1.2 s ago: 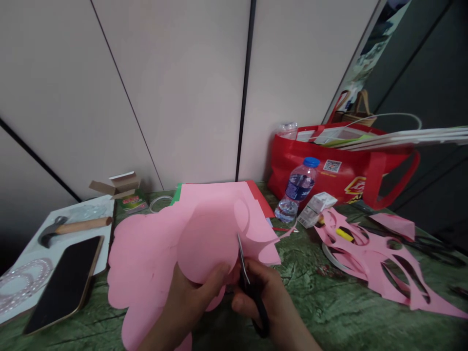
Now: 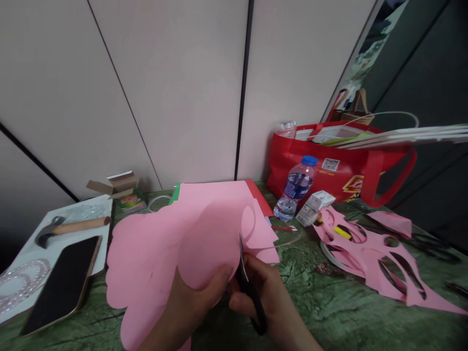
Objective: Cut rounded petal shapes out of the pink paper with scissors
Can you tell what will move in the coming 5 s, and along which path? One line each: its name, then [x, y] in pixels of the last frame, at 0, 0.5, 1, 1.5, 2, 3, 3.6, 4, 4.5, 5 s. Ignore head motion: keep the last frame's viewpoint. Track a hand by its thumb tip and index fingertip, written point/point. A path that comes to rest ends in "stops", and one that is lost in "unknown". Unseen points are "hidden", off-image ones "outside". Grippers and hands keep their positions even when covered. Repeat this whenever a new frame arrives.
left hand: [230, 262]/[224, 262] [226, 260]/[216, 252] [225, 259]/[216, 260] [222, 261]/[213, 290] [219, 258]/[217, 262] [225, 258]/[220, 258] [228, 261]/[224, 256] [228, 260]/[227, 259] [225, 259]/[223, 256] [221, 258]/[218, 248]
right hand: [224, 309]/[230, 280] [226, 312]/[231, 285] [229, 308]/[231, 284] [222, 308]/[233, 287] [221, 318]/[233, 287] [219, 312]/[230, 286] [224, 307]/[232, 285] [227, 306]/[232, 283] [229, 309]/[232, 285] [223, 309]/[233, 288]

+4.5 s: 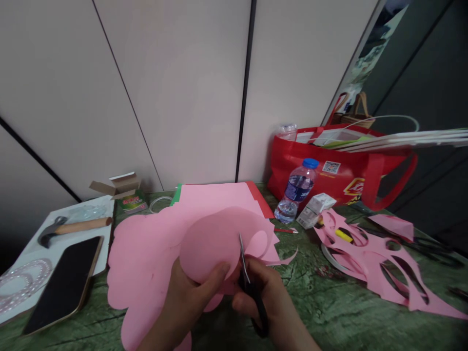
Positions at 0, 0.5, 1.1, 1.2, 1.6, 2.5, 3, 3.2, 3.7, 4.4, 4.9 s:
curled pink paper offcut: [263, 247] [263, 247] [264, 249] [266, 250] [266, 250] [267, 252] [268, 253] [267, 253] stops
left hand: [227, 260]/[225, 257] [223, 259]/[220, 249] [225, 258]/[219, 265] [227, 259]/[223, 254] [227, 261]/[223, 254] [226, 259]/[223, 253] [223, 257]/[218, 251] [220, 255]/[215, 254] [224, 256]/[215, 287] [230, 261]/[227, 259] [229, 261]/[227, 258]
right hand: [230, 309]/[233, 286] [224, 310]/[235, 289] [223, 309]/[230, 287] [224, 306]/[231, 285] [224, 307]/[232, 285] [227, 303]/[235, 289] [225, 313]/[235, 289] [222, 312]/[234, 290] [217, 314]/[232, 292] [222, 309]/[238, 291] [224, 300]/[235, 289]

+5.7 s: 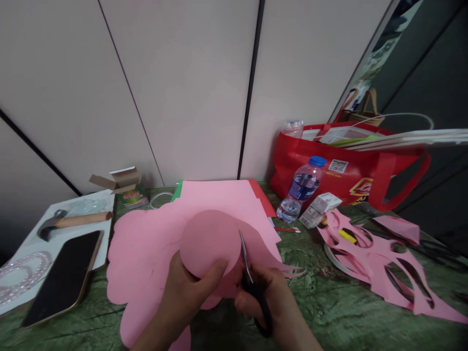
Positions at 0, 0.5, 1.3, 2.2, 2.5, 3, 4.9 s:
curled pink paper offcut: [267, 254] [266, 256] [282, 262] [282, 263] [281, 262] [280, 259] [275, 251]
left hand: [225, 257]/[219, 255] [230, 255]/[225, 288] [233, 265]/[229, 279] [229, 265]/[223, 282] [227, 265]/[219, 281] [231, 258]/[221, 290] [224, 252]/[214, 300]
right hand: [222, 305]/[237, 290] [222, 303]/[232, 288] [226, 298]/[230, 272] [223, 296]/[234, 274] [223, 305]/[234, 279] [225, 302]/[232, 274] [223, 310]/[234, 280]

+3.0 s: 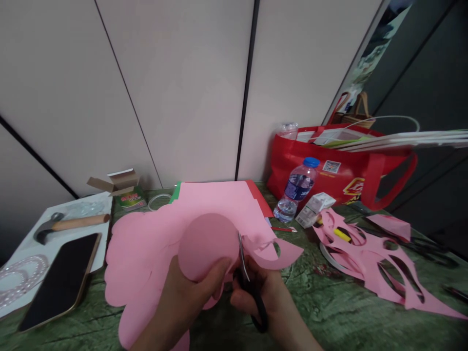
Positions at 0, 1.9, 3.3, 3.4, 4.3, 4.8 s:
black-handled scissors: [246, 280] [248, 280] [249, 278] [250, 278] [252, 263] [281, 254]
round pink paper petal: [209, 248] [209, 238] [212, 242] [212, 242] [183, 262] hidden
curled pink paper offcut: [275, 257] [270, 250] [269, 248] [269, 248] [251, 235] [251, 235]
left hand: [228, 256]/[218, 288] [221, 251]/[211, 297] [222, 257]/[210, 298] [222, 256]/[210, 297] [174, 227]/[179, 230] [209, 250]/[199, 264]
right hand: [223, 300]/[229, 273] [221, 308]/[231, 280] [221, 304]/[231, 278] [221, 299]/[230, 276] [229, 269]/[236, 265] [259, 247]/[265, 239]

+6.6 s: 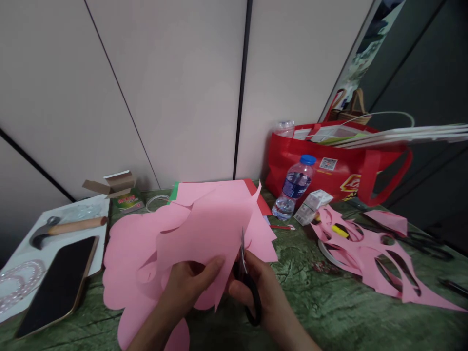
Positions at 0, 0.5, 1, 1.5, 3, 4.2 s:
left hand: [223, 256]/[221, 266] [225, 261]/[218, 293] [225, 263]/[222, 286] [226, 264]/[219, 288] [225, 264]/[219, 281] [226, 266]/[221, 276]
right hand: [228, 285]/[227, 271] [231, 282]/[232, 259] [226, 291]/[238, 262] [226, 289]/[237, 263] [227, 289]/[235, 261] [222, 306]/[233, 264]

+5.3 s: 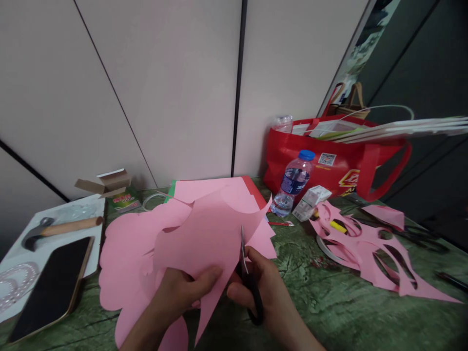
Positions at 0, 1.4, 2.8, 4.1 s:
left hand: [219, 266]/[211, 282] [208, 258]/[202, 238] unknown

